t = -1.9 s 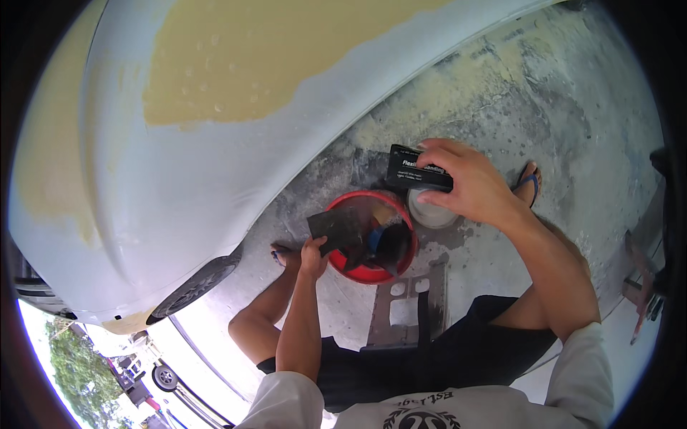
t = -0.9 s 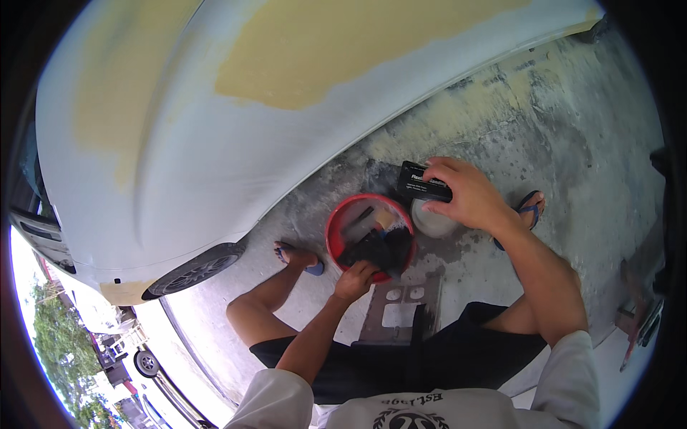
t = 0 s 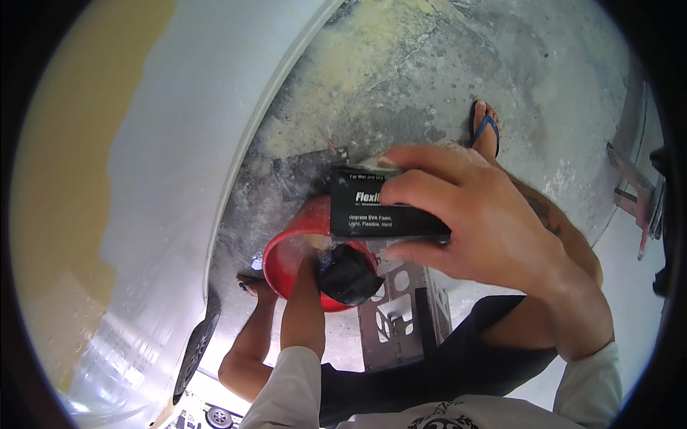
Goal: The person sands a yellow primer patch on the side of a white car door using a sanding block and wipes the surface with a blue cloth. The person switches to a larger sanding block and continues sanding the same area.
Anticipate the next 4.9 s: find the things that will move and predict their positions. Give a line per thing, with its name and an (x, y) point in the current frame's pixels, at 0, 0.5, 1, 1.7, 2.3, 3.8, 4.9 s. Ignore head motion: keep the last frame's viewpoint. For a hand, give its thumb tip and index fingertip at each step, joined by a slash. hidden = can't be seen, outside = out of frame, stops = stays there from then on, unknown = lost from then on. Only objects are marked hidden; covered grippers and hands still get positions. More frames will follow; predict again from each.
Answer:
black foam sanding block: (389, 204) (368, 213) (356, 207) (353, 213) (386, 213) (371, 223) (376, 210)
dark sandpaper sheet: hidden hidden hidden hidden (353, 258) (311, 258) (315, 246)
small black sanding block: hidden hidden (278, 276) (299, 287) (299, 287) hidden hidden
left hand: (323, 231)/(314, 230) (312, 238)/(300, 236) (284, 267)/(280, 263) (333, 291)/(331, 282) (364, 256)/(362, 251) (311, 259)/(301, 251) (312, 276)/(309, 273)
right hand: (406, 254)/(396, 200) (393, 257)/(378, 208) (376, 242)/(360, 198) (370, 241)/(355, 204) (410, 253)/(386, 206) (391, 252)/(369, 210) (397, 237)/(369, 194)

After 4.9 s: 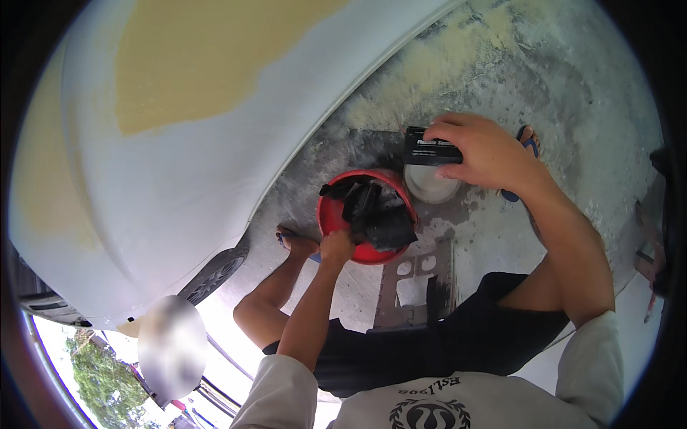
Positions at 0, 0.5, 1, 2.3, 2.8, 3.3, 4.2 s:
black foam sanding block: (433, 148) (385, 160) (416, 165) (443, 133) (421, 133) (437, 104) (409, 124)
dark sandpaper sheet: (363, 212) (312, 218) (394, 182) (391, 131) (379, 135) (319, 148) (363, 143)
left hand: (351, 237)/(349, 235) (286, 225)/(288, 225) (345, 212)/(363, 186) (357, 152)/(317, 142) (353, 141)/(329, 123) (304, 149)/(301, 141) (377, 155)/(357, 131)
right hand: (442, 171)/(430, 136) (385, 183)/(384, 153) (417, 138)/(389, 161) (431, 131)/(406, 108) (410, 128)/(388, 117) (410, 117)/(408, 97) (389, 153)/(381, 116)

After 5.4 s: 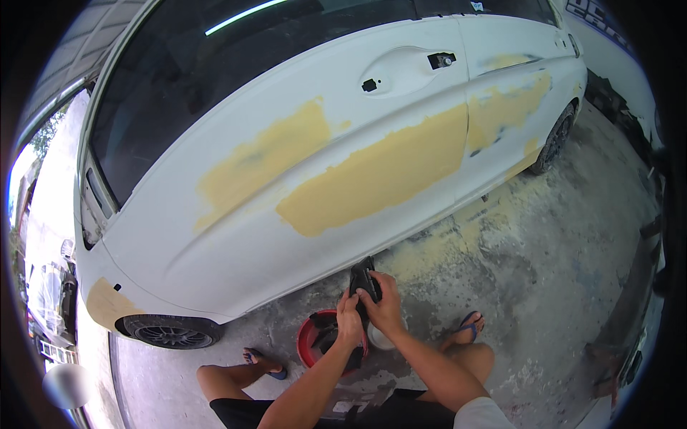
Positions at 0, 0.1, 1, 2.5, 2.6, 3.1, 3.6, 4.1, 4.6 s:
black foam sanding block: (367, 283) (367, 283) (357, 313) (372, 308) (370, 306) (378, 298) (389, 289) stops
blue cloth: hidden hidden hidden (342, 361) (343, 363) (322, 355) (290, 346) (307, 337) (306, 338)
dark sandpaper sheet: (359, 279) (358, 279) (350, 307) (366, 310) (364, 308) (372, 299) (383, 291) stops
left hand: (352, 295)/(355, 284) (353, 296)/(357, 285) (337, 312)/(333, 303) (341, 371)/(339, 370) (333, 373)/(329, 370) (291, 364)/(297, 357) (254, 355)/(250, 346) (275, 334)/(277, 329) (267, 329)/(280, 325)
right hand: (360, 290)/(372, 272) (360, 290)/(373, 272) (348, 316)/(355, 312) (370, 320)/(376, 305) (370, 318)/(376, 303) (378, 310)/(384, 296) (388, 304)/(395, 290) stops

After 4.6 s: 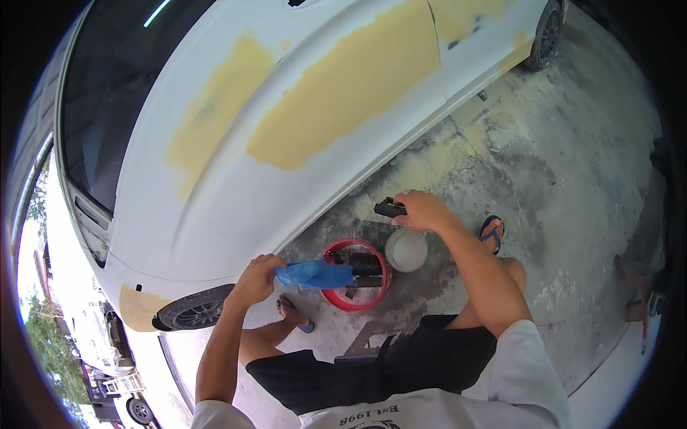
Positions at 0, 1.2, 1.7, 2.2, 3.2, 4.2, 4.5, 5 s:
black foam sanding block: (392, 208) (432, 148) (356, 90) (407, 48) (437, 55) (405, 70) (296, 143) (334, 121)
blue cloth: (315, 276) outside (279, 4) (279, 0) (277, 0) (276, 3) (277, 1) (283, 1)
left hand: (274, 276)/(285, 268) outside outside outside outside outside outside outside
right hand: (395, 225)/(399, 207) (428, 139)/(430, 144) (335, 97)/(365, 93) (395, 55)/(416, 46) (429, 56)/(442, 51) (375, 85)/(395, 78) (302, 142)/(325, 126) (331, 124)/(356, 110)

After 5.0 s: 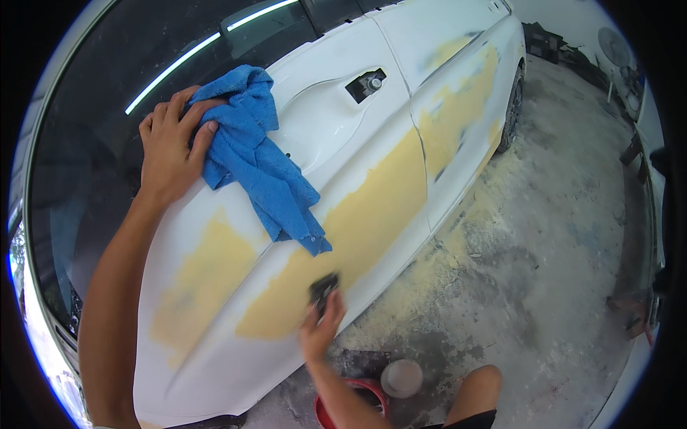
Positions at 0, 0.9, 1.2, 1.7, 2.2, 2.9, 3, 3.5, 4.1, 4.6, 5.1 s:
black foam sanding block: (323, 294) (389, 221) (365, 247) (323, 289) (320, 284) (422, 166) (408, 180) (414, 187) (376, 241) (396, 217) (401, 215)
blue cloth: (258, 157) (284, 66) (315, 139) (314, 126) (365, 96) (296, 86) (295, 101) (288, 105) (288, 104) (288, 102) (291, 108)
left hand: (216, 127)/(215, 108) (235, 82)/(251, 46) (258, 154)/(280, 132) (309, 137)/(256, 81) (311, 96)/(340, 96) (277, 112)/(280, 55) (273, 117)/(281, 60) (267, 130)/(277, 69) (265, 123)/(279, 65) (263, 119)/(278, 63) (269, 122)/(278, 63)
right hand: (320, 297)/(345, 280) (369, 240)/(388, 227) (352, 262)/(373, 244) (317, 300)/(335, 283) (316, 290)/(331, 270) (403, 191)/(420, 171) (391, 205)/(410, 186) (390, 219)/(406, 204) (365, 259)/(384, 240) (381, 235)/(400, 217) (385, 233)/(400, 216)

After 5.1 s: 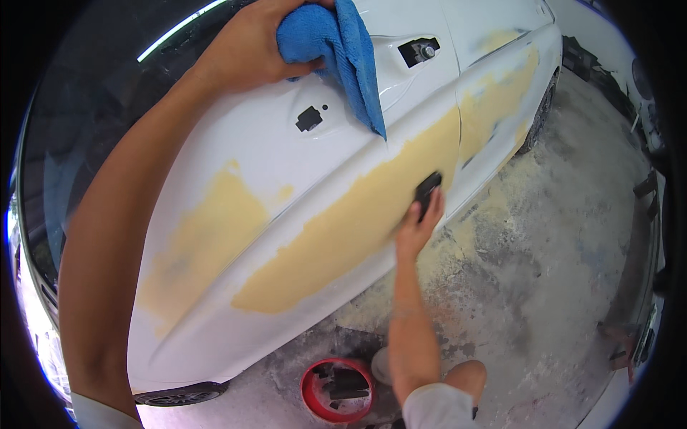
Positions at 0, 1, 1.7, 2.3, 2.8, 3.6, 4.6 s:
black foam sanding block: (425, 196) (436, 196) (288, 300) (323, 270) (309, 280) (427, 190) (429, 184)
right hand: (406, 212)/(424, 197) (422, 198)/(434, 197) (289, 293)/(321, 277) (320, 264)/(356, 248) (310, 275)/(340, 265) (413, 189)/(433, 194) (434, 164)/(456, 163)

